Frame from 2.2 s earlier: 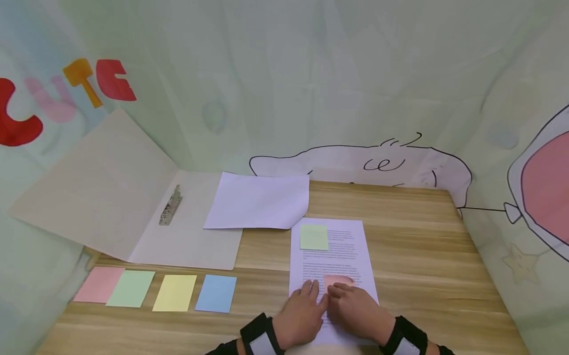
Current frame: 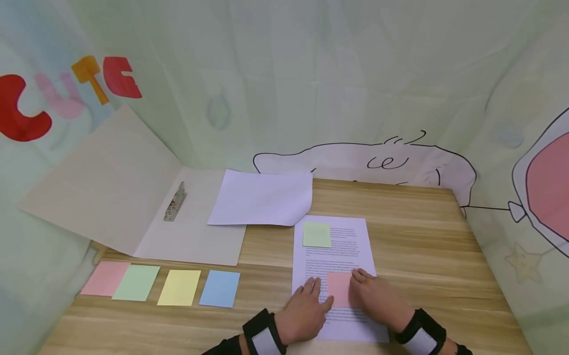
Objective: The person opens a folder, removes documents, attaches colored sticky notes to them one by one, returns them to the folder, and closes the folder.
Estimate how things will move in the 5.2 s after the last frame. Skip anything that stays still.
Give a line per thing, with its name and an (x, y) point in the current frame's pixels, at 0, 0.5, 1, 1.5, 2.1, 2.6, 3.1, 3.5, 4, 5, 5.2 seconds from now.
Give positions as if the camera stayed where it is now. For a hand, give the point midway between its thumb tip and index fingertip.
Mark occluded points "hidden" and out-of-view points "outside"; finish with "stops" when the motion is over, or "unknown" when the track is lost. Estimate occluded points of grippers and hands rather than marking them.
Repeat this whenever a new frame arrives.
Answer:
pink sticky note: (340, 289) (335, 278) stops
printed sheet with green note: (335, 271) (335, 271) (335, 271) (335, 271) (335, 271) (333, 267) (330, 262) (328, 259) (326, 254) (308, 298) (308, 298)
printed sheet with blue and yellow notes: (263, 198) (263, 198) (263, 198) (263, 196) (264, 198) (268, 195) (281, 191) (299, 189) (319, 217) (330, 245) (330, 248)
left hand: (318, 306) (314, 292) (259, 226) (222, 203) (215, 193) (231, 196) (254, 210) (266, 214) (280, 222) (300, 261) (300, 267)
right hand: (342, 283) (344, 291) (346, 310) (347, 309) (348, 306) (346, 304) (345, 299) (344, 296) (345, 291) (352, 289) (359, 289)

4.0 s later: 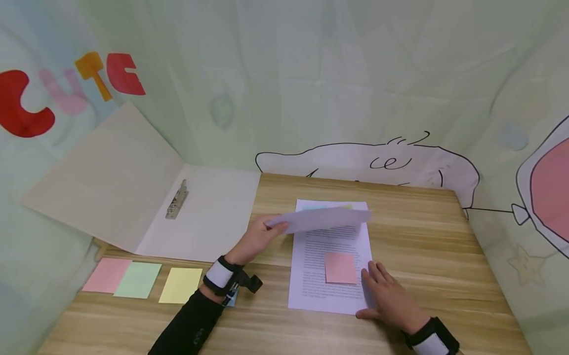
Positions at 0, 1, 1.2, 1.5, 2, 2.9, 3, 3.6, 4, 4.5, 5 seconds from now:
printed sheet with green note: (331, 255) (318, 301) (318, 301) (318, 301) (318, 301) (318, 301) (318, 301) (318, 301) (318, 301) (318, 301) hidden
printed sheet with blue and yellow notes: (322, 217) (333, 245) (333, 248) (332, 251) stops
left hand: (283, 221) (302, 260) (302, 267) (301, 274) (299, 284) (300, 271) (295, 262) (289, 251) (289, 249) (296, 245) (296, 248)
right hand: (347, 290) (354, 289) (360, 289) (361, 291) (348, 292) (343, 292) (344, 291) (344, 289) stops

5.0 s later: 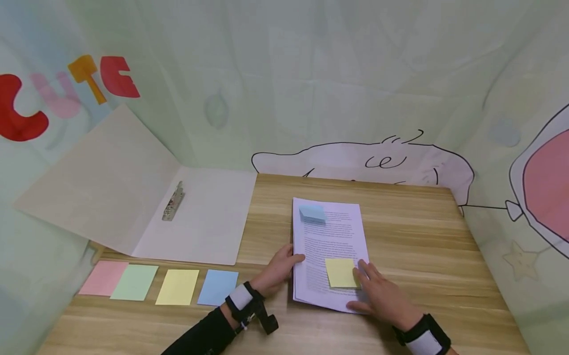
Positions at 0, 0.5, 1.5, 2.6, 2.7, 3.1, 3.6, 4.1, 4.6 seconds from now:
printed sheet with blue and yellow notes: (331, 253) (330, 252) (332, 245) (335, 237) stops
left hand: (293, 247) (296, 259) (297, 251) (278, 236) (269, 233) (216, 225) (160, 233) (119, 250) (107, 245)
right hand: (339, 285) (348, 273) (355, 266) (360, 258) stops

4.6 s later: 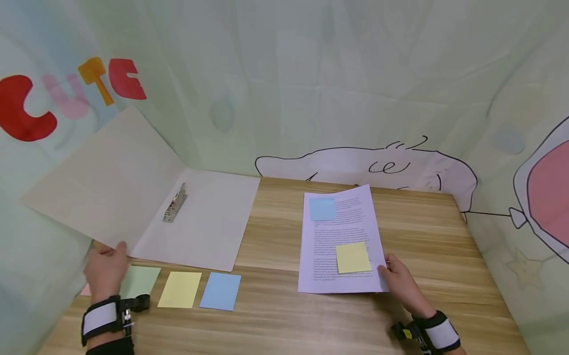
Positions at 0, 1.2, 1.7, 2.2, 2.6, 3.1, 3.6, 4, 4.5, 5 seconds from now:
beige folder with metal clip: (162, 208) (183, 210) (194, 211) (207, 212) (218, 215) (230, 218) (243, 222) (258, 227) (274, 230) (282, 232)
left hand: (111, 246) (134, 234) (148, 241) (163, 241) (176, 241) (193, 246) (207, 253) (220, 258) (240, 266) (251, 278)

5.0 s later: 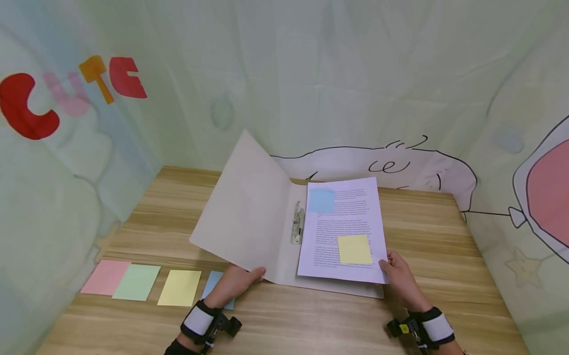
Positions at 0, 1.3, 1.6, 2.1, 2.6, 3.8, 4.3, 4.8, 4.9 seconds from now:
left hand: (254, 271) (259, 274) (260, 277) (282, 293) (324, 226) (293, 202) (291, 214) (289, 221) (289, 220)
right hand: (368, 254) (362, 256) (360, 257) (361, 255) (362, 257) (360, 261) (361, 260) (356, 259) (356, 260)

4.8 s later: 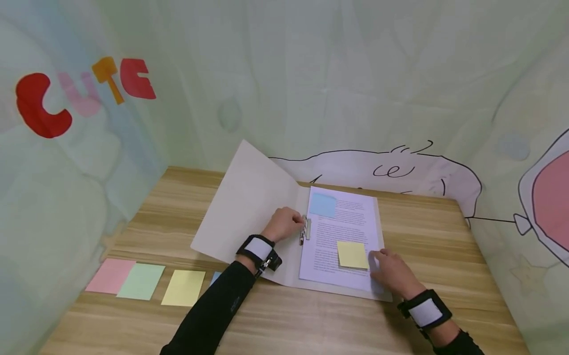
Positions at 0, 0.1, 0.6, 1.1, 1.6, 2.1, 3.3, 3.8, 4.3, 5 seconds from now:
left hand: (293, 223) (293, 222) (294, 217) (293, 227) (290, 235) (290, 239) (291, 240) (295, 281) (249, 294) (262, 251)

